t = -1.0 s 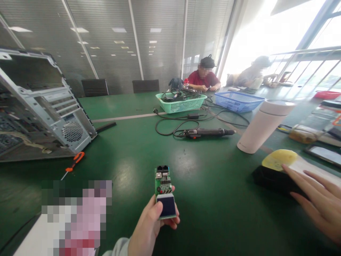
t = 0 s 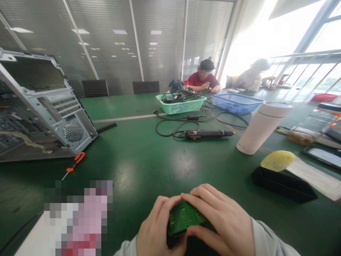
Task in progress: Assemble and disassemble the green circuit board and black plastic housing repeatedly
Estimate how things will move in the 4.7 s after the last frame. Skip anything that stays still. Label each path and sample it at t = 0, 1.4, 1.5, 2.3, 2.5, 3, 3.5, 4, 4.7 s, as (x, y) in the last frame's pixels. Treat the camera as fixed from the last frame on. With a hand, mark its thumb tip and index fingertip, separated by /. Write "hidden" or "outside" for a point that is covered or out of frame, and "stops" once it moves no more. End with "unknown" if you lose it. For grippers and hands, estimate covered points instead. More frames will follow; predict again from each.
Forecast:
green circuit board with display: (184, 219) (208, 198) (203, 197) (260, 166) (287, 170) (289, 175) (282, 178) (278, 176) (191, 193)
black plastic housing: (283, 185) (283, 185) (283, 185) (283, 185) (283, 185) (283, 185) (283, 185) (279, 184) (194, 195)
left hand: (177, 229)/(182, 199) (174, 220)/(185, 209) (174, 220)/(185, 210) (167, 209)/(176, 201) (166, 209)/(175, 200) (166, 209)/(175, 201) (166, 209)/(175, 202) (166, 209)/(175, 202) (168, 210)/(173, 200)
right hand: (184, 228)/(178, 199) (197, 185)/(190, 196) (196, 181)/(192, 196) (260, 169)/(255, 156) (290, 173)/(281, 161) (290, 179)/(281, 165) (282, 180)/(272, 170) (281, 190)/(270, 170) (205, 202)/(190, 185)

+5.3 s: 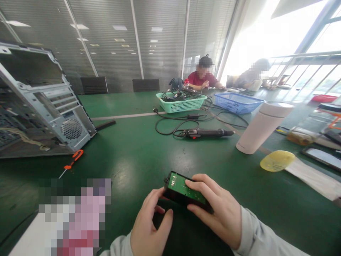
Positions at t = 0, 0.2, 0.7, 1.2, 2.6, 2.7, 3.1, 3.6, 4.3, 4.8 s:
green circuit board with display: (186, 188) (185, 177) (196, 179) (187, 191) (186, 202) (187, 202) (185, 214) (175, 200) (164, 201) (162, 196)
black plastic housing: (188, 195) (191, 190) (198, 185) (191, 194) (190, 203) (190, 203) (183, 193) (197, 189) (203, 187) (198, 186)
left hand: (165, 208)/(166, 189) (166, 210)/(171, 189) (166, 212)/(171, 195) (164, 209)/(160, 182) (167, 208)/(172, 198) (167, 208)/(171, 198) (177, 219)/(176, 200) (169, 210)/(164, 192) (155, 190)/(174, 201) (155, 186)/(171, 195)
right hand: (191, 202)/(184, 186) (192, 192)/(189, 187) (198, 175)/(190, 193) (195, 201)/(187, 188) (193, 210)/(187, 193) (193, 209)/(189, 193) (195, 216)/(184, 203) (198, 200)/(191, 174) (205, 176)/(200, 172) (202, 181)/(190, 193)

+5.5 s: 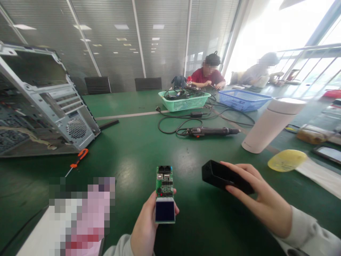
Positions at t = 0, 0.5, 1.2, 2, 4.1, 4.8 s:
green circuit board with display: (165, 195) (164, 193) (178, 208) (191, 226) (297, 172) (285, 178)
black plastic housing: (227, 178) (281, 183) (286, 185) stops
left hand: (158, 185)/(174, 192) (155, 187)/(174, 193) (173, 204)/(181, 202) (194, 248)/(190, 209) (173, 216)/(179, 191) (173, 217)/(179, 192)
right hand: (228, 183)/(222, 164) (286, 187)/(277, 171) (226, 202)/(215, 175) (195, 224)/(187, 203) (296, 176)/(294, 164) (290, 180)/(279, 171)

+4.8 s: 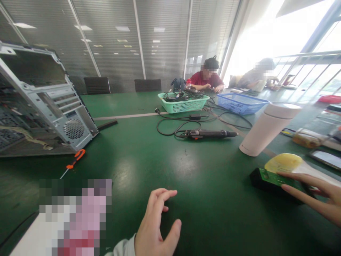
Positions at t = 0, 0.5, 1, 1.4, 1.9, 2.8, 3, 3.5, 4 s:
green circuit board with display: (281, 182) (280, 182) (267, 181) (254, 180) (184, 198) (194, 196) (196, 188) (195, 182) hidden
black plastic housing: (279, 189) (281, 188) (270, 186) (256, 184) (186, 201) (196, 199) (198, 191) (195, 185) (192, 188)
left hand: (170, 220)/(176, 195) (170, 220)/(176, 194) (170, 220)/(177, 195) (171, 220)/(177, 195) (170, 216)/(171, 191) (166, 215)/(171, 195) (167, 214)/(172, 195) (168, 217)/(173, 197) (167, 213)/(171, 194)
right hand: (286, 184)/(275, 174) (285, 196)/(278, 176) unknown

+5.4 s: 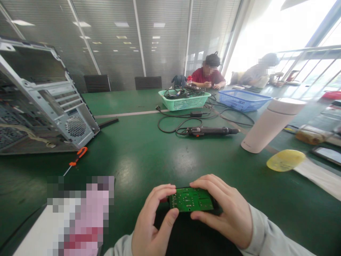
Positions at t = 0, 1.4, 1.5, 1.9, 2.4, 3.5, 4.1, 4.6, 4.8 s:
green circuit board with display: (192, 200) (163, 195) (163, 195) (166, 195) (166, 196) (167, 196) (174, 200) (181, 219) (183, 218)
black plastic housing: (195, 202) (197, 191) (197, 190) (200, 189) (199, 182) (270, 175) (275, 176) stops
left hand: (170, 207)/(176, 195) (156, 188)/(171, 191) (158, 188)/(172, 190) (158, 188)/(171, 191) (155, 189)/(170, 190) (156, 186)/(168, 191) (171, 196)/(171, 190) (195, 228)/(184, 208) (193, 227)/(185, 206)
right hand: (189, 213)/(190, 189) (196, 201)/(193, 178) (198, 197)/(193, 179) (204, 175)/(195, 186) (204, 173)/(190, 184) (264, 178)/(269, 162) (222, 199)/(212, 173) (184, 230)/(173, 196) (190, 236)/(177, 197)

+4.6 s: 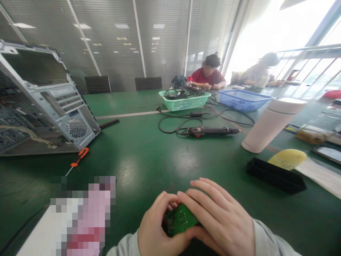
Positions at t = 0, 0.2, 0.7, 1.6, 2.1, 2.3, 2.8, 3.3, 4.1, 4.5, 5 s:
green circuit board with display: (182, 219) (184, 217) (192, 206) (190, 200) (196, 196) (206, 199) (210, 184) (292, 161) (275, 169) (272, 170) (257, 171)
black plastic housing: (275, 176) (275, 176) (275, 176) (275, 176) (275, 176) (275, 176) (275, 176) (275, 176) (275, 176) (273, 174) (259, 175)
left hand: (197, 227)/(185, 208) (195, 226)/(186, 205) (186, 214)/(185, 201) (174, 211)/(173, 188) (174, 210)/(176, 191) (172, 208)/(177, 193) (171, 208)/(179, 196) stops
right hand: (186, 230)/(174, 196) (191, 235)/(178, 197) (193, 221)/(186, 189) (194, 209)/(192, 196) (199, 190)/(189, 191) (200, 181)/(193, 200) (217, 174)/(203, 177) (288, 163)/(288, 151) (269, 171)/(267, 162) (269, 173)/(265, 162) (255, 178)/(254, 163)

